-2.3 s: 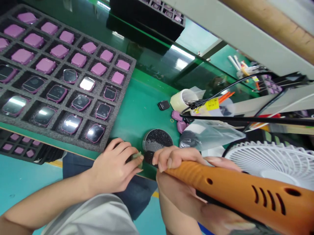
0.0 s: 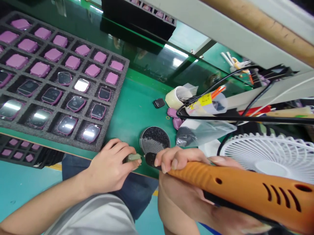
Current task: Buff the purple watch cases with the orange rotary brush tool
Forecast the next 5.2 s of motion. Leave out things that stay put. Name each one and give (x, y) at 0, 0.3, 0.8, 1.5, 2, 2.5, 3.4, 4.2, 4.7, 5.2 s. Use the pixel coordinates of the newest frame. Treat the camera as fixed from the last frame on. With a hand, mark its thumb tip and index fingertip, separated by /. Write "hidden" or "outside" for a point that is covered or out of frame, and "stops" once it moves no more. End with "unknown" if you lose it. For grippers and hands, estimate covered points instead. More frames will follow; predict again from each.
orange rotary tool: (238, 189) (231, 189) (218, 193) (245, 173) (240, 168) (245, 187) (222, 184) (213, 182) (215, 171) (205, 172)
pale green watch case: (133, 158) (133, 158) (134, 159) (132, 157) (134, 157) (135, 157) (135, 157) (135, 157) (127, 159) (131, 191)
left hand: (132, 165)/(140, 161) (134, 166)/(140, 161) (136, 165)/(137, 164) (125, 162)/(141, 162) (135, 166)/(138, 158) (135, 168)/(140, 162) (138, 168)/(140, 161) (138, 168)/(140, 160) (126, 161)/(136, 156) (136, 203)/(137, 179)
right hand: outside/(217, 160) outside/(210, 161) (234, 218)/(196, 165) (263, 198)/(222, 150) (254, 187)/(215, 147) outside/(222, 160) (264, 221)/(195, 157) (256, 226)/(190, 155) (239, 215)/(193, 153) (209, 199)/(184, 155)

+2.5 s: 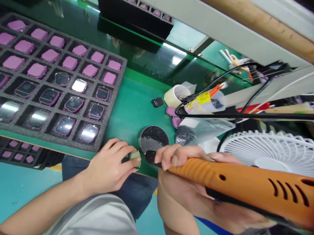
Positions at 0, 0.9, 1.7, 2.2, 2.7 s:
orange rotary tool: (243, 185) (220, 182) (211, 181) (213, 169) (203, 171)
pale green watch case: (134, 157) (134, 156) (135, 157) (126, 158) (130, 191)
left hand: (135, 167)/(139, 161) (137, 168)/(139, 160) (137, 168)/(139, 160) (125, 161)/(135, 155) (135, 203)/(136, 179)
right hand: outside/(219, 159) (261, 219)/(192, 156) (254, 224)/(187, 154) (237, 214)/(191, 152) (207, 198)/(182, 154)

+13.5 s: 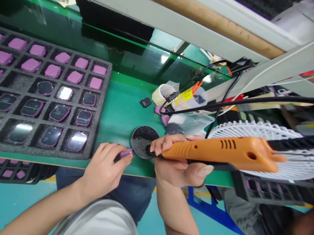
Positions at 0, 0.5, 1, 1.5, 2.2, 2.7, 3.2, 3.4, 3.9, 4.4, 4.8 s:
orange rotary tool: (213, 151) (215, 155) (235, 169) (208, 164) (191, 164) (197, 155) (216, 150) (213, 149) (210, 151) (217, 175) (205, 173)
purple watch case: (126, 153) (126, 154) (127, 157) (127, 158) (128, 157) (127, 156) (128, 157) (131, 158) (129, 159) stops
left hand: (125, 160)/(134, 157) (125, 160)/(133, 157) (126, 163)/(133, 160) (126, 164)/(132, 162) (126, 165)/(134, 160) (128, 163)/(133, 159) (133, 170)/(134, 160) (130, 170)/(134, 162) (132, 169)/(135, 163) stops
right hand: (217, 167)/(189, 139) (221, 171)/(190, 142) (242, 190)/(198, 148) (220, 192)/(179, 146) (217, 198)/(166, 146) (199, 182)/(170, 141) (212, 159)/(179, 142) (218, 166)/(176, 142) (217, 167)/(173, 143) (235, 201)/(186, 151) (217, 197)/(188, 157)

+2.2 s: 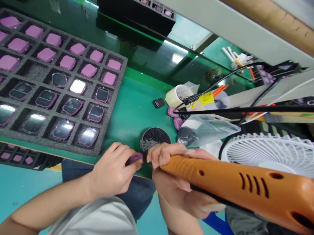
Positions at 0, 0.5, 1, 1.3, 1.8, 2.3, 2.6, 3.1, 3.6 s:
orange rotary tool: (226, 181) (237, 174) (252, 166) (248, 166) (244, 167) (261, 200) (245, 195) (233, 195) (272, 209)
left hand: (134, 165)/(142, 161) (136, 164)/(142, 160) (140, 171)/(142, 161) (137, 171)/(143, 164) (140, 170)/(143, 164) (142, 171)/(143, 164) stops
right hand: (261, 228)/(192, 156) (242, 207)/(196, 150) (248, 178)/(199, 150) (258, 187)/(196, 151) (257, 189)/(193, 151) outside/(214, 164) (263, 228)/(220, 172) (238, 229)/(227, 165) outside/(219, 165)

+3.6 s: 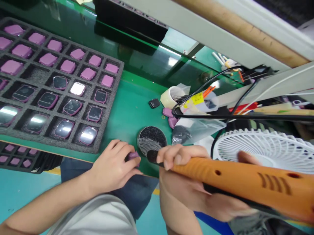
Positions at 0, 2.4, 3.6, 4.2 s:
orange rotary tool: (240, 183) (209, 174) (243, 178) (218, 173)
left hand: (140, 168)/(139, 160) (134, 164)/(138, 162) (136, 165)/(138, 161) (137, 166)/(138, 161)
right hand: (258, 200)/(202, 153) (242, 206)/(196, 148) (288, 208)/(223, 148) (236, 203)/(205, 150)

